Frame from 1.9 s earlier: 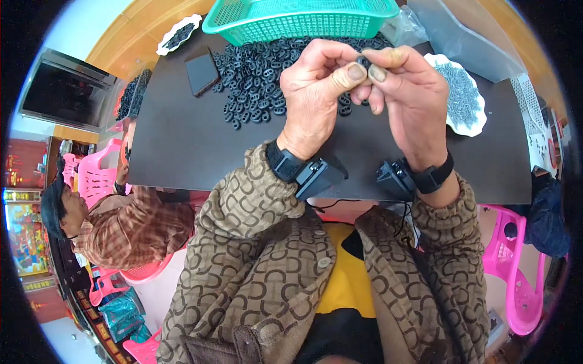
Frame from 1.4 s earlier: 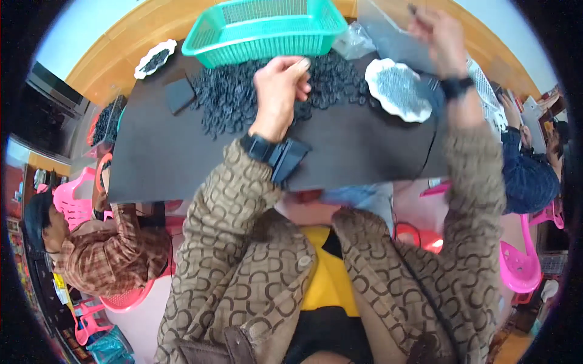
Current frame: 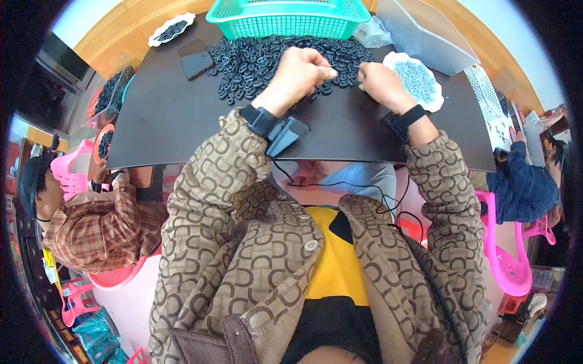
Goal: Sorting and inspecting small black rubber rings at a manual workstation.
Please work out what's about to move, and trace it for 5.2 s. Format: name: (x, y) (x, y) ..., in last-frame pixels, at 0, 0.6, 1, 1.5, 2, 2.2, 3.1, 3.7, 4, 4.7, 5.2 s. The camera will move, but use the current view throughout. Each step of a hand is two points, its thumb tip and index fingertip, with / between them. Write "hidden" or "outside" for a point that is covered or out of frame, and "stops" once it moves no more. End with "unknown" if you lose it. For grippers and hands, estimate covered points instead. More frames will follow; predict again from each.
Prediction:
small black plastic insert: hidden hidden hidden (366, 72) (356, 65) (361, 65) (340, 43) (339, 37) (341, 37) (337, 34) (339, 31)
left hand: (332, 83)/(327, 83) (350, 80)/(348, 81) (367, 78)/(365, 84) (358, 76)/(362, 78) (353, 70)/(357, 75) (354, 67)/(360, 72) (333, 50)/(341, 49) (333, 44)/(338, 44) (334, 43)/(337, 45) (333, 41)/(338, 43) (336, 37)/(337, 38)
right hand: (361, 87)/(363, 85) (360, 95)/(358, 94) (370, 82)/(369, 72) (420, 91)/(422, 87) (413, 80)/(414, 78) (419, 78)/(419, 76) (346, 47)/(343, 44) (344, 41)/(339, 38) (350, 36)/(345, 34) (349, 39)/(343, 41) (351, 39)/(344, 42)

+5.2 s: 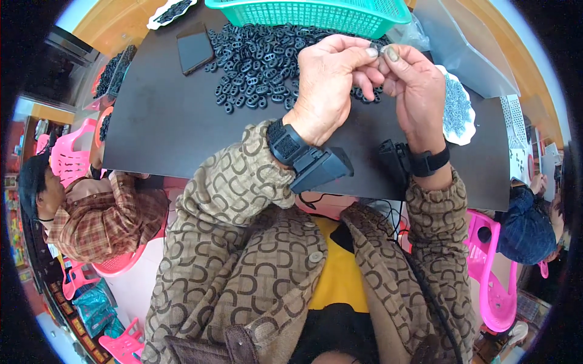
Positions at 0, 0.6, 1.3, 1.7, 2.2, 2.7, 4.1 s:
small black plastic insert: (373, 47) (374, 50) (377, 54) (379, 59) hidden hidden (367, 60)
black oval plastic ring piece: hidden hidden hidden hidden hidden (373, 94) (374, 70)
left hand: (367, 57)/(369, 57) (369, 61)/(369, 60) (373, 63)/(372, 66) (373, 70)/(375, 78) (298, 35)/(303, 44) (304, 44)/(309, 56) (353, 67)/(365, 80)
right hand: (389, 59)/(378, 61) (384, 62)/(377, 61) (392, 60)/(385, 59) (388, 69)/(381, 71) (389, 87)/(387, 89) (376, 109)/(372, 98) (381, 81)/(373, 71)

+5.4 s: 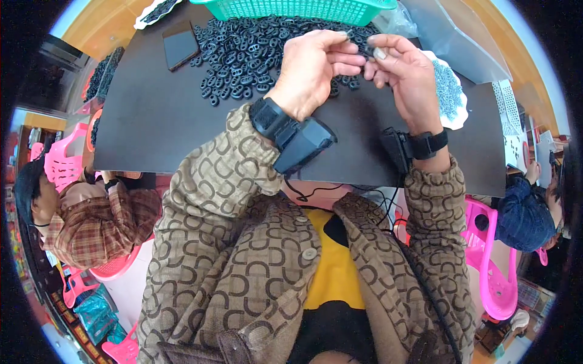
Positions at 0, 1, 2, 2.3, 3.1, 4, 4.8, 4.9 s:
small black plastic insert: (351, 35) (346, 36) (362, 35) (357, 34) (341, 27) (356, 31) (376, 42) (376, 40)
black oval plastic ring piece: (369, 50) (355, 61) (385, 42) (359, 67) (341, 61) (350, 69) (390, 43) (389, 41)
left hand: (336, 43)/(347, 49) (329, 42)/(340, 48) (355, 44)/(359, 54) (342, 42)/(354, 48) (328, 39)/(351, 40) (339, 40)/(363, 43) (367, 51)/(368, 56) (366, 50)/(366, 55)
right hand: (376, 60)/(365, 50) (373, 63)/(367, 56) (391, 53)/(380, 59) (370, 73)/(364, 67) (356, 74)/(351, 64) (358, 79)/(355, 69) (396, 50)/(384, 55) (395, 49)/(383, 55)

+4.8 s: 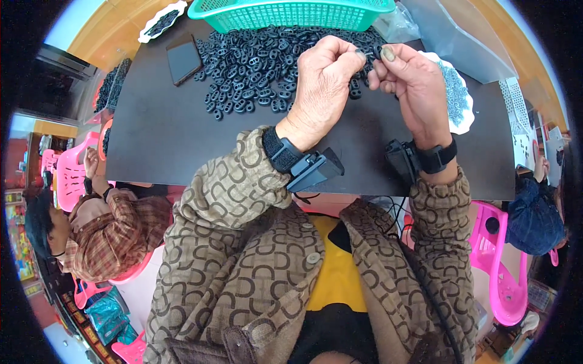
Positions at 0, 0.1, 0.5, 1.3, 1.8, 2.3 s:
black oval plastic ring piece: (378, 52) (376, 50) (376, 52) (368, 51) (390, 57) (398, 55)
left hand: (354, 63)/(356, 68) (353, 62)/(354, 67) (354, 65)/(351, 72) (357, 65)/(356, 68) (392, 83)/(394, 54) (396, 76)/(402, 51)
right hand: (384, 59)/(373, 65) (383, 58)/(371, 65) (381, 60)/(373, 73) (374, 60)/(365, 64) (397, 59)/(386, 73) (403, 56)/(394, 71)

